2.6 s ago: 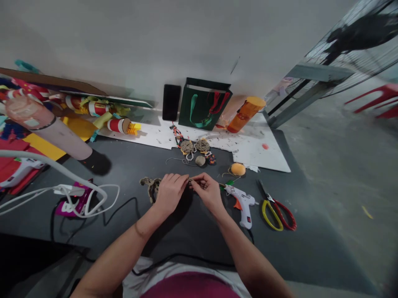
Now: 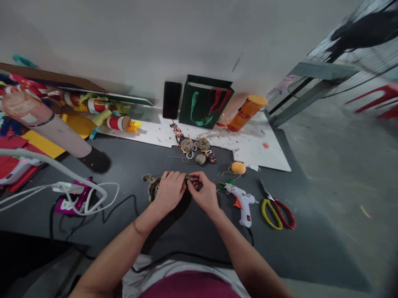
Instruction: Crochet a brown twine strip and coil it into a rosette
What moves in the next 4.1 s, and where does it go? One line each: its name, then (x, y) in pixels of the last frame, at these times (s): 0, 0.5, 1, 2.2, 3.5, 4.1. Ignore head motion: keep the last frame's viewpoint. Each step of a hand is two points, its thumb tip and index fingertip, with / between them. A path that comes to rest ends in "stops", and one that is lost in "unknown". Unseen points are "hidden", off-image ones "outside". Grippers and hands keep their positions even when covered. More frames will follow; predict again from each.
brown crocheted twine strip: (188, 178) (187, 179) (189, 179) (189, 178) (187, 177) (187, 207)
left hand: (184, 181)/(186, 179) (185, 181)/(185, 182) (185, 179)/(186, 185) (185, 179)/(186, 187) (183, 179)/(184, 182) (181, 211)/(191, 202)
right hand: (188, 181)/(188, 179) (188, 182)/(188, 182) (189, 178)/(192, 179) (188, 178)/(192, 180) (188, 177)/(193, 176) (189, 212)/(191, 210)

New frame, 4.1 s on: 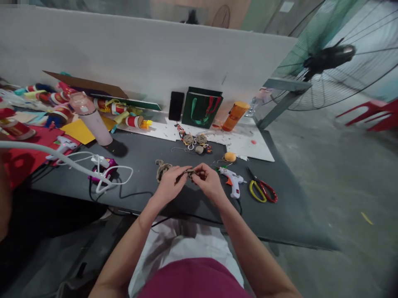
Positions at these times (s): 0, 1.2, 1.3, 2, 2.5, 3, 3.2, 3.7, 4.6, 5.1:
brown crocheted twine strip: (190, 172) (183, 174) (182, 173) (202, 164) (211, 162) (200, 159) (194, 156) (182, 155) (186, 158) (185, 159)
left hand: (186, 174)/(193, 170) (183, 180)/(184, 169) (182, 178)/(184, 170) (201, 164)/(205, 165) (210, 162)/(214, 164) (202, 160)/(203, 166) (195, 157)/(197, 164) (181, 155)/(182, 162) (184, 157)/(183, 165) (186, 159)/(186, 166)
right hand: (191, 175)/(193, 175) (185, 175)/(184, 175) (184, 175)/(184, 175) (205, 165)/(205, 166) (213, 162)/(214, 164) (203, 159)/(205, 161) (197, 156)/(199, 160) (189, 151)/(188, 154) (191, 155)/(189, 161) (188, 158)/(188, 160)

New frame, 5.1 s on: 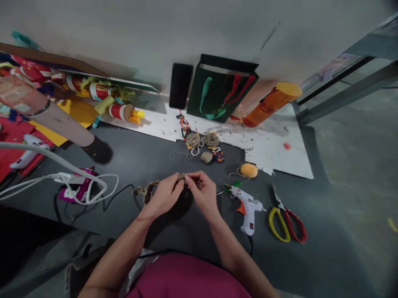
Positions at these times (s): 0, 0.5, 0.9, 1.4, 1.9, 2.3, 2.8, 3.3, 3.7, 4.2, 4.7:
brown crocheted twine strip: (182, 178) (185, 180) (184, 183) (185, 179) (186, 180) (189, 177) (186, 177) (186, 177) (188, 177) stops
left hand: (183, 179)/(183, 188) (181, 181)/(180, 190) (180, 181)/(179, 191) (180, 178)/(181, 186) (180, 178)/(183, 178) (183, 182)/(186, 174) (182, 181)/(185, 173) (181, 180)/(186, 173) (183, 180)/(186, 174) (186, 182)/(188, 172) (187, 183)/(191, 169)

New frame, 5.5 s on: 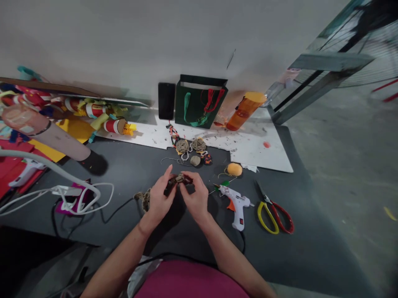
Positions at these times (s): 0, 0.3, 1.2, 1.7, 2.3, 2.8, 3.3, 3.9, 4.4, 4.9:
left hand: (174, 184)/(171, 166) (173, 184)/(172, 167) (176, 182)/(178, 172) (176, 182)/(179, 176) (170, 179)/(175, 178) (169, 180)/(173, 178) (174, 182)/(177, 178) stops

